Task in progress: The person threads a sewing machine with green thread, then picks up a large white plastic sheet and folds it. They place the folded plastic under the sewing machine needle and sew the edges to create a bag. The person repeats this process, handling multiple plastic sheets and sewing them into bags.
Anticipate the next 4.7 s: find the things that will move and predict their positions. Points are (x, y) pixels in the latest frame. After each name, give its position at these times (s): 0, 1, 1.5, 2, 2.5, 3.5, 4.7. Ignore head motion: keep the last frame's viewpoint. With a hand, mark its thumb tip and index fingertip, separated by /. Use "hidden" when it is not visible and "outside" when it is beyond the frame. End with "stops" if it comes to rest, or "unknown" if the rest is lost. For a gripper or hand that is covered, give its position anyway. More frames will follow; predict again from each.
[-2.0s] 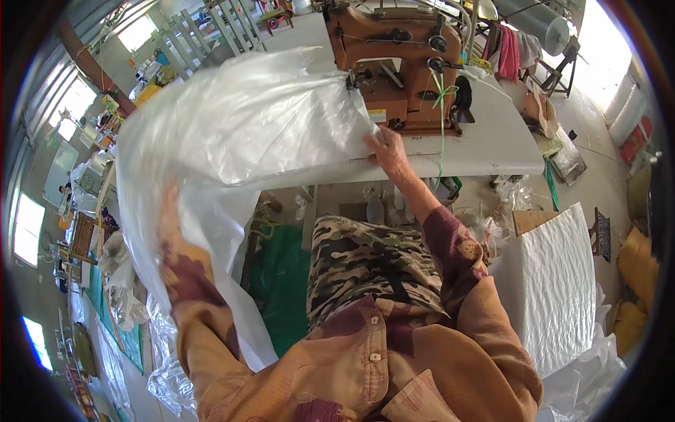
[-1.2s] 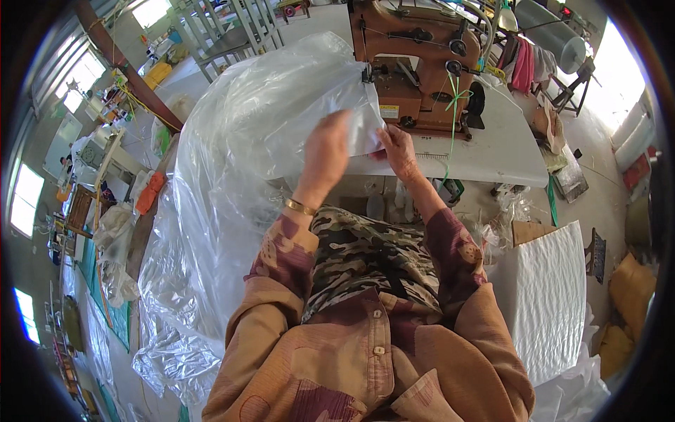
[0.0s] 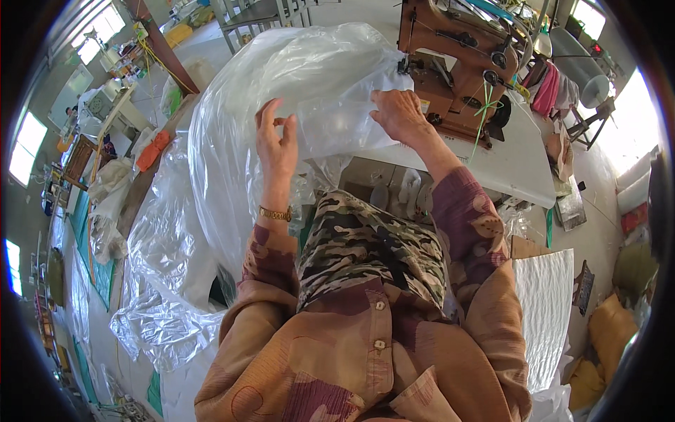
large clear plastic bag: (264, 111) (255, 145) (253, 140) (263, 127) (276, 122) (282, 119) (281, 123)
left hand: (296, 114)/(282, 100) (380, 140)/(374, 133) (367, 116)/(359, 117) (366, 108)/(366, 103) (393, 136)/(391, 130) (384, 126)/(383, 123) (407, 143)/(409, 135)
right hand: (375, 113)/(380, 103) (401, 123)/(389, 127) (390, 124)/(392, 116) (393, 93)/(390, 86) (408, 131)/(417, 123) (401, 123)/(400, 111) (414, 122)/(408, 128)

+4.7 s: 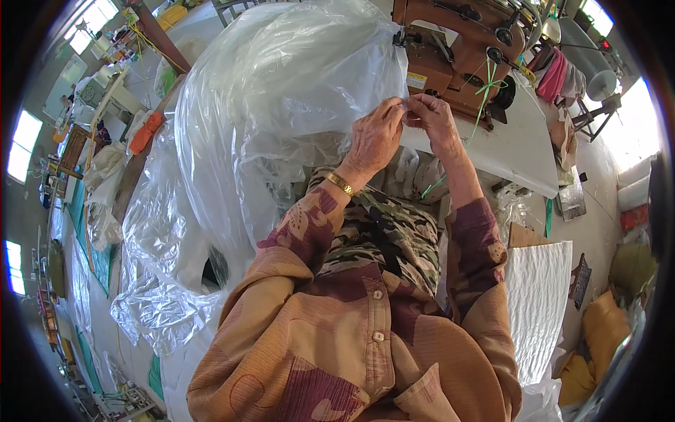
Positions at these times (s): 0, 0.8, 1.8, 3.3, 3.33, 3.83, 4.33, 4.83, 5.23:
large clear plastic bag: (264, 100) (252, 102) (251, 115) (272, 72) (273, 71) (274, 65) (267, 71) (252, 88) (250, 96)
left hand: (399, 120)/(401, 111) (318, 102)/(325, 81) (391, 99)/(405, 99) (388, 110)/(391, 108) (388, 109)/(391, 107) (387, 78)/(389, 78) (363, 68)/(368, 53) (352, 52)/(358, 52) (345, 56)/(347, 51)
right hand: (407, 98)/(402, 104) (417, 93)/(411, 101) (411, 113)/(417, 107) (407, 83)/(404, 61) (407, 83)/(403, 61) (403, 85)/(399, 62) (403, 82)/(398, 60) (404, 83)/(402, 59) (382, 171)/(380, 162)

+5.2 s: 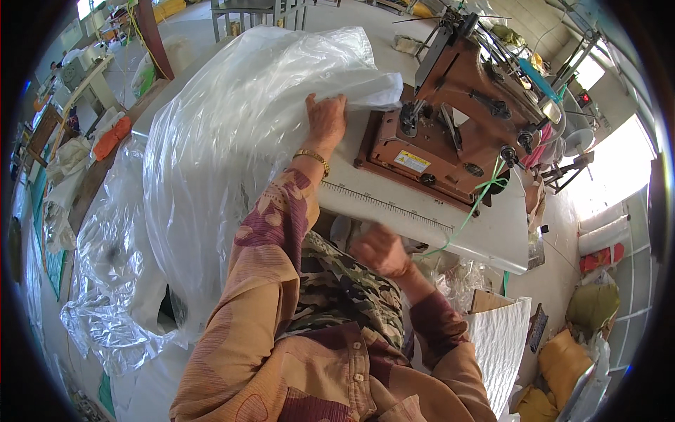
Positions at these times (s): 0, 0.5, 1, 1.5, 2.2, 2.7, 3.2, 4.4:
large clear plastic bag: (227, 137) (227, 132) (227, 133) (225, 137) (232, 127) (231, 125) (228, 127) (278, 123)
small metal thread snips on a green string: hidden hidden hidden hidden (392, 189) (392, 109) (368, 132) (420, 195)
left hand: (338, 110)/(342, 104) (322, 100)/(322, 95) (323, 100)/(322, 94) (322, 99)/(322, 92) (319, 98)/(320, 91) (321, 96)/(320, 89) (317, 96)/(317, 89) (333, 181)/(326, 168)
right hand: (359, 246)/(359, 238) (377, 264)/(389, 263) (379, 280)/(387, 277) (363, 286)/(371, 263) (389, 198)/(403, 173) (397, 128)/(401, 113) (376, 148)/(381, 137) (335, 248)/(364, 204)

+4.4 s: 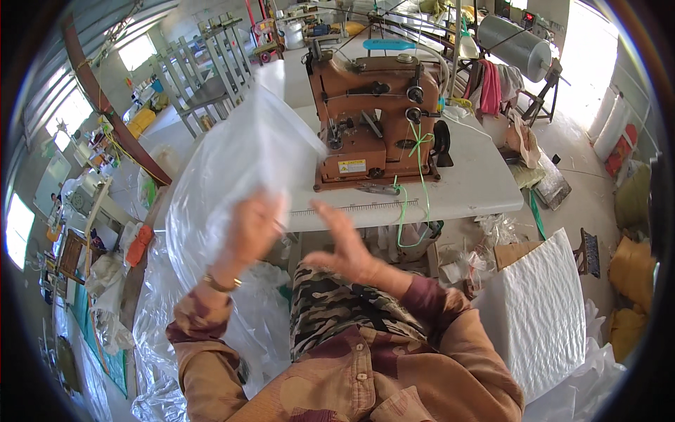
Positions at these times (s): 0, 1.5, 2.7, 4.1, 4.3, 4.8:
large clear plastic bag: (232, 185) (289, 239) (292, 256) (315, 262) stops
white woven plastic sheet: (536, 311) (536, 311) (536, 311) (509, 318) (509, 327) (483, 324)
left hand: (279, 205)/(275, 200) (280, 204)/(275, 188) (299, 209)/(292, 200) (448, 273)/(467, 274) (467, 287)/(471, 261) (447, 270)/(462, 265)
right hand: (312, 253)/(319, 213) (364, 210)/(362, 222) (462, 311)/(462, 315) (405, 397)/(400, 391) (366, 398)/(370, 390) (431, 384)/(419, 369)

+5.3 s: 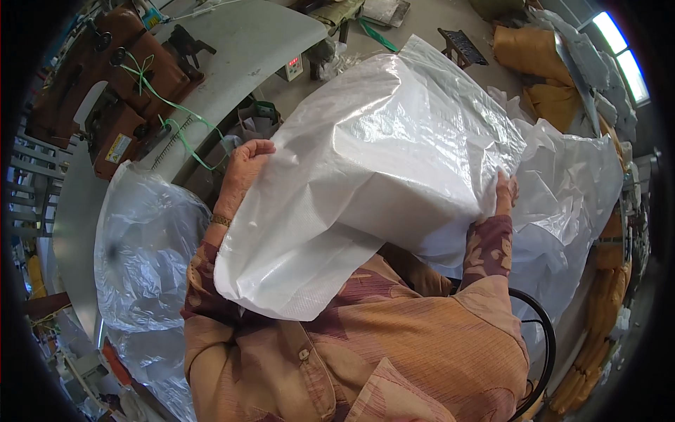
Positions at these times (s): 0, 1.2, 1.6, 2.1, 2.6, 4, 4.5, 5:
white woven plastic sheet: (369, 179) (363, 176) (378, 176) (379, 170) (376, 173) (396, 162) (388, 160) (392, 174)
left hand: (266, 157)/(272, 149) (240, 160)/(240, 151) (247, 157)/(248, 147) (259, 158)/(262, 144) (260, 160)/(261, 147) (311, 200)/(304, 166) (309, 207)/(307, 188) (311, 205)/(307, 193)
right hand: (498, 170)/(513, 176) (510, 190)/(511, 200) (532, 171)/(528, 173) (523, 142)/(521, 144) (507, 159)/(510, 164) (523, 165)/(522, 174) (495, 209)/(491, 210) (512, 180)/(511, 171)

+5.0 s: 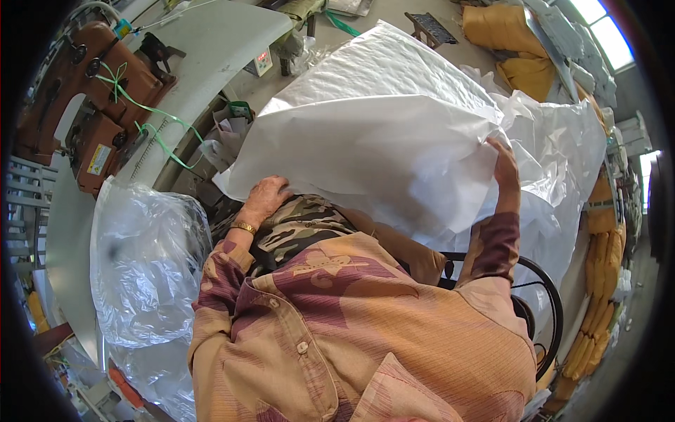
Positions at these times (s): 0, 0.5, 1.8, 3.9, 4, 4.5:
white woven plastic sheet: (369, 158) (411, 100) (322, 51) (201, 231) (209, 242) (227, 243)
white woven plastic sheet: (385, 69) (385, 69) (405, 123) (400, 96) (401, 102) (407, 107)
left hand: (291, 194)/(286, 184) (333, 143)/(295, 63) (212, 85)/(218, 89) (82, 267)/(84, 268) (87, 270)/(88, 272) (95, 266)/(94, 270)
right hand: (489, 146)/(487, 138) (290, 178)/(296, 167) (405, 128)/(410, 126) (347, 115)/(351, 109) (350, 116)/(354, 111) (354, 102)/(356, 96)

